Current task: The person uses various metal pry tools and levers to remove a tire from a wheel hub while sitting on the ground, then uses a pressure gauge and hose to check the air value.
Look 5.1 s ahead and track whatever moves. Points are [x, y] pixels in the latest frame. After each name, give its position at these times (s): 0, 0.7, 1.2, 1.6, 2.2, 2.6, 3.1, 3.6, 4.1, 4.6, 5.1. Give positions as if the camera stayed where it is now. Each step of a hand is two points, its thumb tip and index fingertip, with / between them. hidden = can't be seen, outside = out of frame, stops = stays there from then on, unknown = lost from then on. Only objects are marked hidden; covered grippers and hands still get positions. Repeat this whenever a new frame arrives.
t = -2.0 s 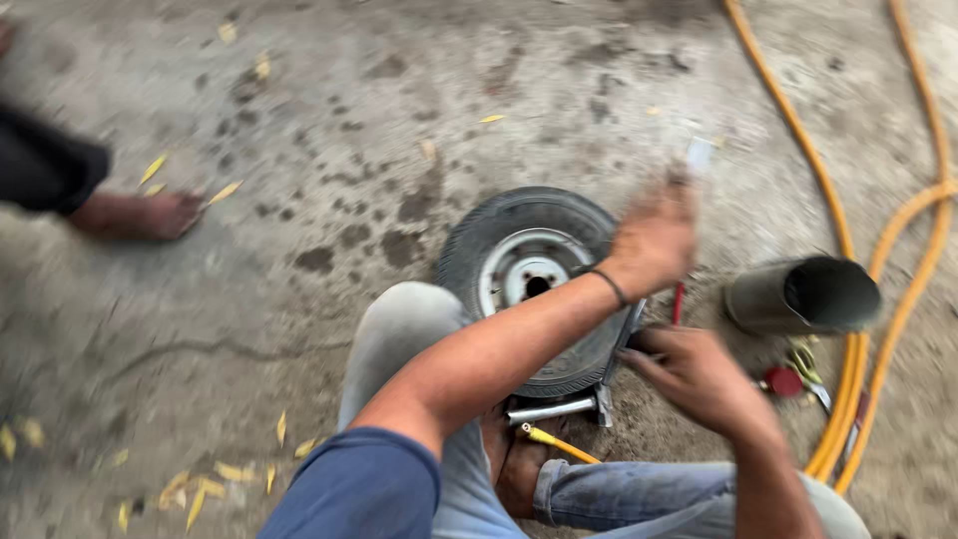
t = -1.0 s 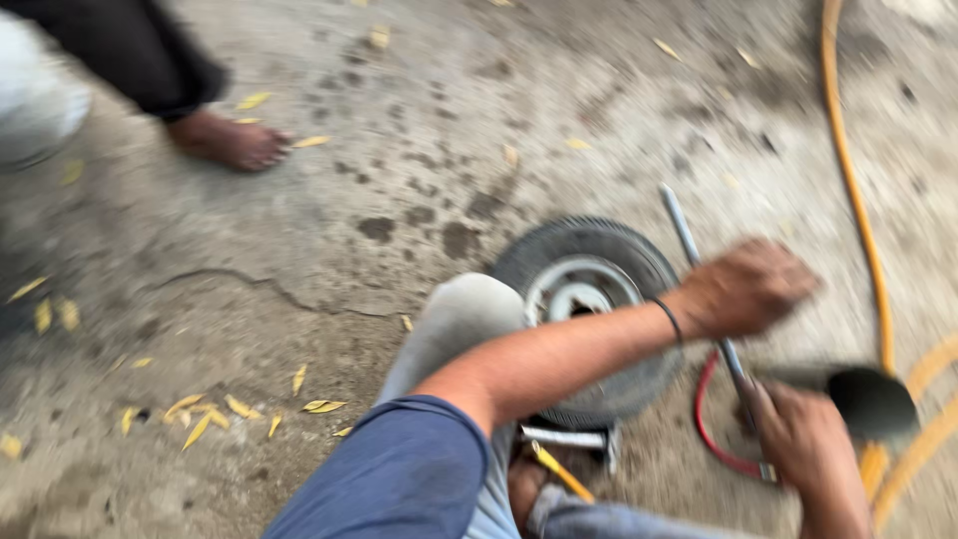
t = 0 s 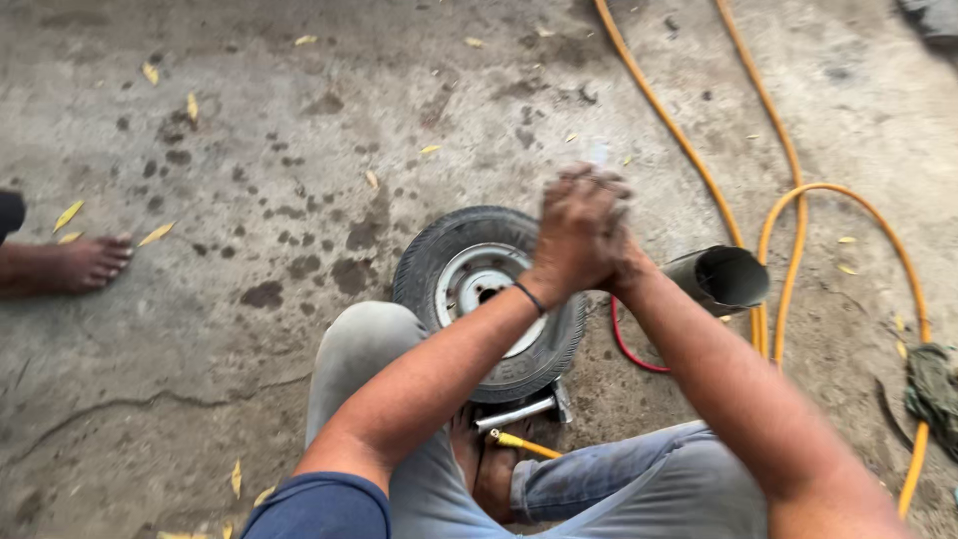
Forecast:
metal T-handle socket wrench: [587, 232] [606, 228] [580, 237] [572, 268] [543, 282] [519, 299] [509, 300] [509, 283] [528, 293] [510, 301] [484, 256]
left hand: [622, 211]/[625, 190] [670, 265]/[641, 187] [660, 286]/[647, 223] [557, 261]/[552, 262] [526, 329]/[512, 299] [507, 342]/[504, 331] [493, 328]/[497, 314] [500, 320]/[506, 304] [516, 290]/[517, 295] [511, 269]/[509, 257] [550, 270]/[532, 269]
right hand: [561, 244]/[565, 230] [606, 225]/[612, 217] [607, 246]/[611, 237] unknown

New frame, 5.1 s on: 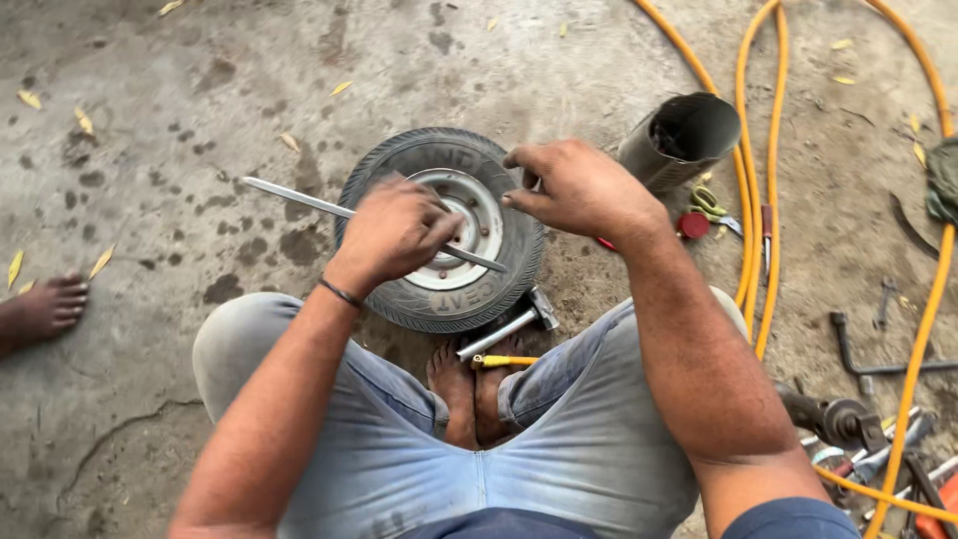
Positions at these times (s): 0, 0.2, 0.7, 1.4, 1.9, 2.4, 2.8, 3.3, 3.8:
metal T-handle socket wrench: [382, 225] [353, 219] [408, 208] [383, 234] [384, 214] [407, 205] [422, 209] [397, 259] [420, 270]
left hand: [462, 218]/[446, 220] [390, 177]/[318, 129] [415, 232]/[421, 205] [444, 203]/[439, 180] [401, 191]/[403, 136] [477, 224]/[478, 204] [447, 201]/[468, 154] [441, 245]/[462, 191] [399, 172]/[328, 121]
right hand: [511, 200]/[515, 164] [514, 202]/[518, 165] [506, 204]/[507, 167] [510, 202]/[511, 161] [455, 322]/[476, 302] [503, 235]/[522, 226] [462, 273]/[455, 245] [485, 237]/[476, 170] [438, 330]/[477, 321]

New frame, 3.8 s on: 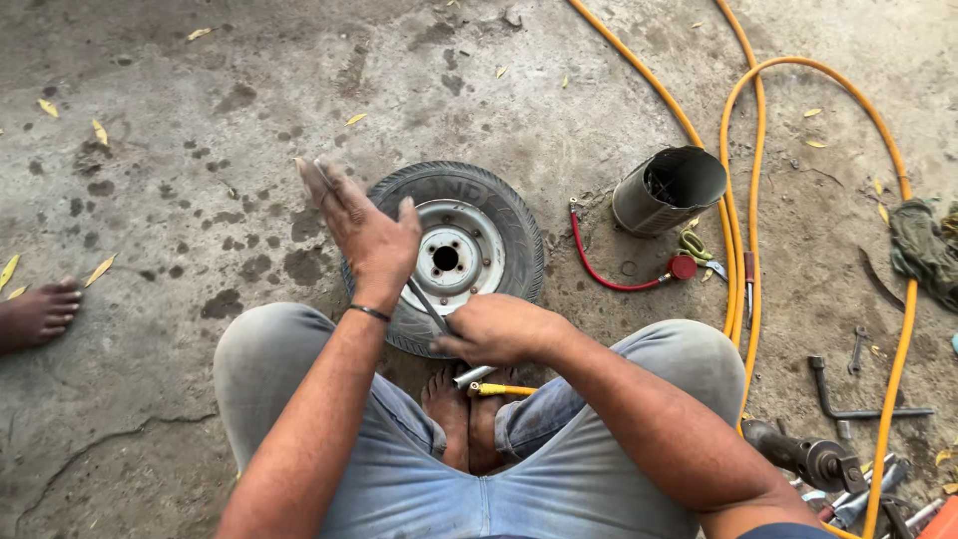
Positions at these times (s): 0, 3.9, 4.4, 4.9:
metal T-handle socket wrench: [419, 296] [482, 286] [486, 322] [509, 314]
right hand: [436, 354]/[471, 347] [522, 330]/[543, 330] [500, 399]/[498, 420] [542, 362]/[552, 390]

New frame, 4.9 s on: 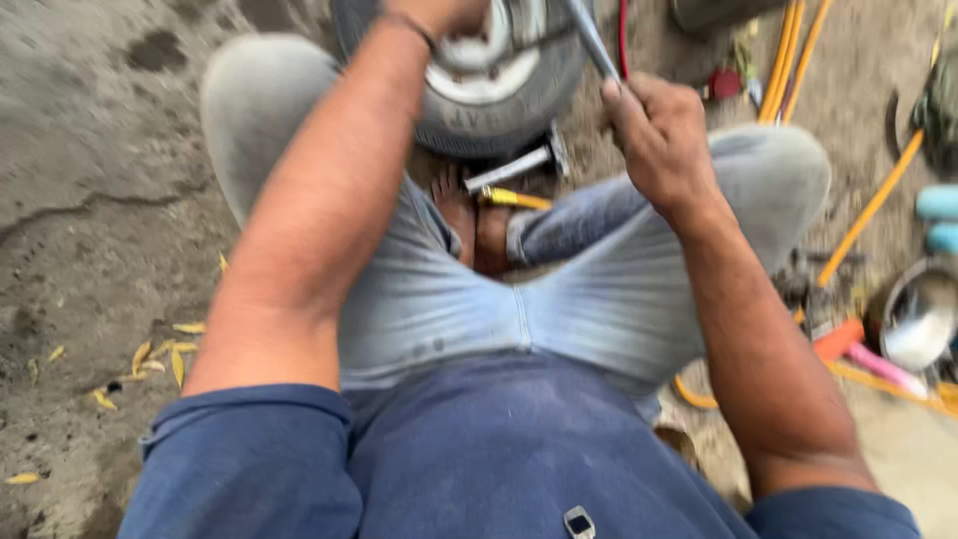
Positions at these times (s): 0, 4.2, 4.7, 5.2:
metal T-handle socket wrench: [578, 18] outside [635, 31] outside
right hand: [606, 93]/[603, 133] [593, 13]/[618, 12] [550, 62]/[603, 25] outside

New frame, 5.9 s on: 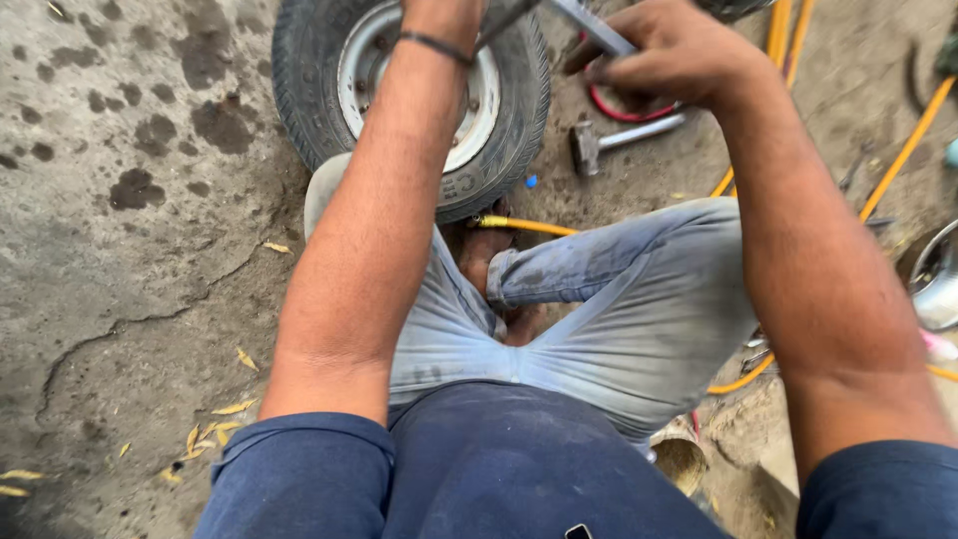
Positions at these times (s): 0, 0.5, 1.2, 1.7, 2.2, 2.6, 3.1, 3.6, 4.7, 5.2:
metal T-handle socket wrench: [546, 4] [508, 29] outside [496, 42] [572, 22] [544, 4] [496, 6] [482, 8] [416, 84] [406, 98]
right hand: [554, 81]/[545, 55] [519, 54]/[541, 43] outside [524, 14]/[521, 33] [590, 82]/[576, 114] [529, 43]/[561, 41] [486, 43]/[517, 54] [488, 113]/[503, 133] [431, 155]/[467, 167] [399, 160]/[411, 189]

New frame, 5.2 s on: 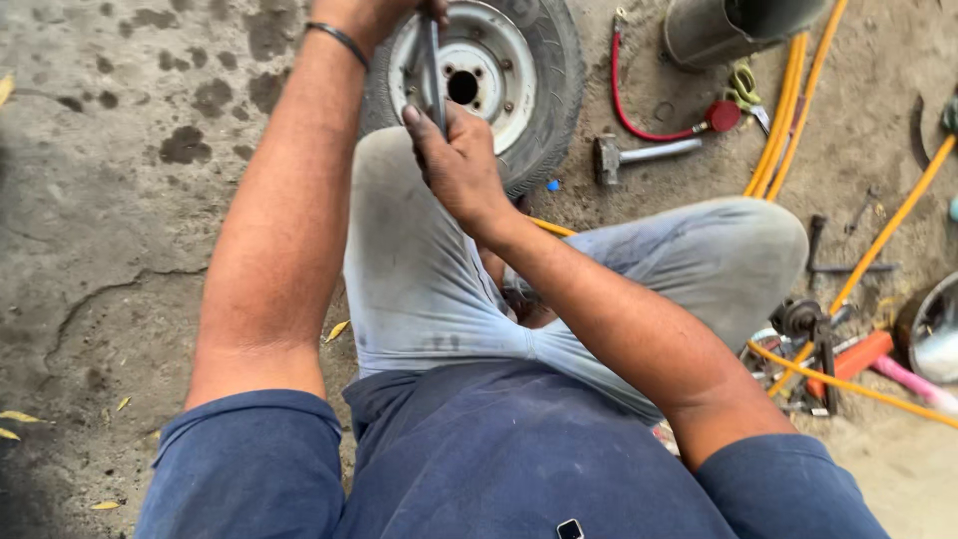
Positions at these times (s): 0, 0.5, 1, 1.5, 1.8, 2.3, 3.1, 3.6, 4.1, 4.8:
metal T-handle socket wrench: [431, 52] [423, 87] [463, 88] [398, 69] [431, 94] [418, 61] [525, 83] [655, 170] [702, 202] [655, 239]
small tire on a silver rim: [463, 85] [463, 85] [463, 85] [463, 85] [463, 85] [463, 85] [454, 51] [521, 18] stops
right hand: [418, 115]/[429, 149] [426, 138]/[427, 166] [501, 204]/[520, 232] [483, 164]/[496, 187] [438, 155]/[467, 52] [467, 140]/[494, 114] [486, 130]/[527, 65] [652, 88]/[667, 82] [679, 219]/[658, 240] [599, 241]/[610, 236]

